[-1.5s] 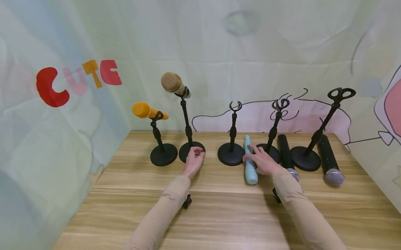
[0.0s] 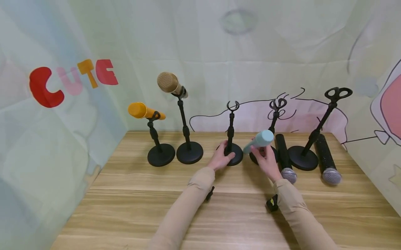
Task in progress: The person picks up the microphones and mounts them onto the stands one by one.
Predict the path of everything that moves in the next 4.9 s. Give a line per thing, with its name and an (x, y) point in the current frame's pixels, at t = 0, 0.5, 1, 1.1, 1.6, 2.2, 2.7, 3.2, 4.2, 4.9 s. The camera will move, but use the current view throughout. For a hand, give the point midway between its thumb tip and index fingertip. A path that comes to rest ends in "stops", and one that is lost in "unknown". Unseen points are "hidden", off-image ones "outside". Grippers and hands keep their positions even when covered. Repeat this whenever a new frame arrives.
light blue microphone: (259, 142) (262, 138) (261, 135) (261, 135) (263, 128) (255, 112) (241, 115) (239, 119) stops
short black microphone stand: (230, 137) (231, 141) (230, 149) (230, 151) (231, 160) stops
left hand: (223, 146) (226, 148) (226, 157) (226, 159) (227, 169) stops
right hand: (244, 142) (246, 140) (245, 136) (245, 135) (246, 129) (236, 113) (222, 116) (216, 118) (220, 118) (220, 118)

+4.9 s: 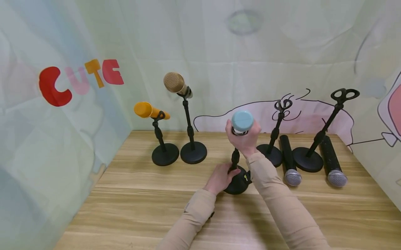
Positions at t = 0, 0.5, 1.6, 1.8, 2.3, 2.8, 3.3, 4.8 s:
light blue microphone: (242, 122) (243, 124) (247, 131) stops
right hand: (225, 119) (224, 119) (221, 122) (220, 123) (226, 129) (227, 149) (224, 154) (225, 154)

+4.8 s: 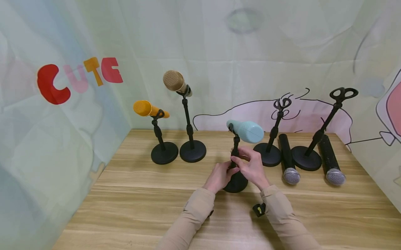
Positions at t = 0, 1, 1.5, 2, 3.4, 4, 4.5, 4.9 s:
light blue microphone: (246, 131) (246, 130) (245, 130) (245, 130) (243, 136) stops
right hand: (224, 153) (224, 152) (224, 154) (224, 153) (226, 138) (223, 150) stops

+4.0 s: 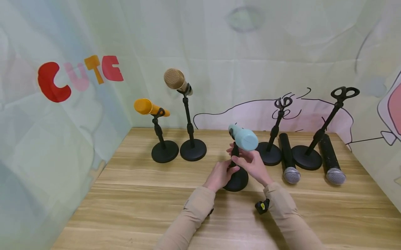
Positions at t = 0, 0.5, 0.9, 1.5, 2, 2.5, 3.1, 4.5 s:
right hand: (224, 149) (226, 152) (226, 150) (224, 149) (224, 151) (224, 151) (225, 151) (232, 155)

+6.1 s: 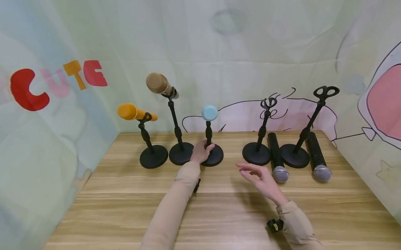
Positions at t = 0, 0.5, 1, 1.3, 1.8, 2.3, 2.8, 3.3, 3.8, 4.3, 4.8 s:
black microphone with silver mesh head: (276, 156) (276, 156) (276, 156) (276, 156) (276, 156) (276, 157) (277, 157) (276, 157) (276, 156) (284, 148) (294, 145)
left hand: (206, 144) (206, 143) (205, 147) (204, 149) (205, 158) (207, 160) (206, 160) (207, 162) (208, 163) (211, 164) (217, 162)
right hand: (230, 168) (230, 170) (233, 168) (243, 162) (267, 157) (272, 163) (271, 165) (271, 167) (270, 164) (273, 149) (283, 141)

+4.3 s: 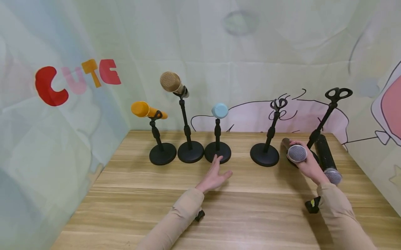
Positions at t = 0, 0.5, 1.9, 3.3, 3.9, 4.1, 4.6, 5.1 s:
black microphone with silver mesh head: (293, 149) (304, 146) (300, 157) (289, 153) (275, 129) (265, 117) (247, 118) (244, 119)
black microphone stand with ring clip: (271, 133) (271, 133) (271, 132) (239, 161) stops
left hand: (219, 163) (225, 161) (264, 131) (234, 160) stops
right hand: (281, 150) (292, 143) (294, 143) (282, 141) (263, 122) (251, 114) (229, 112) (226, 118)

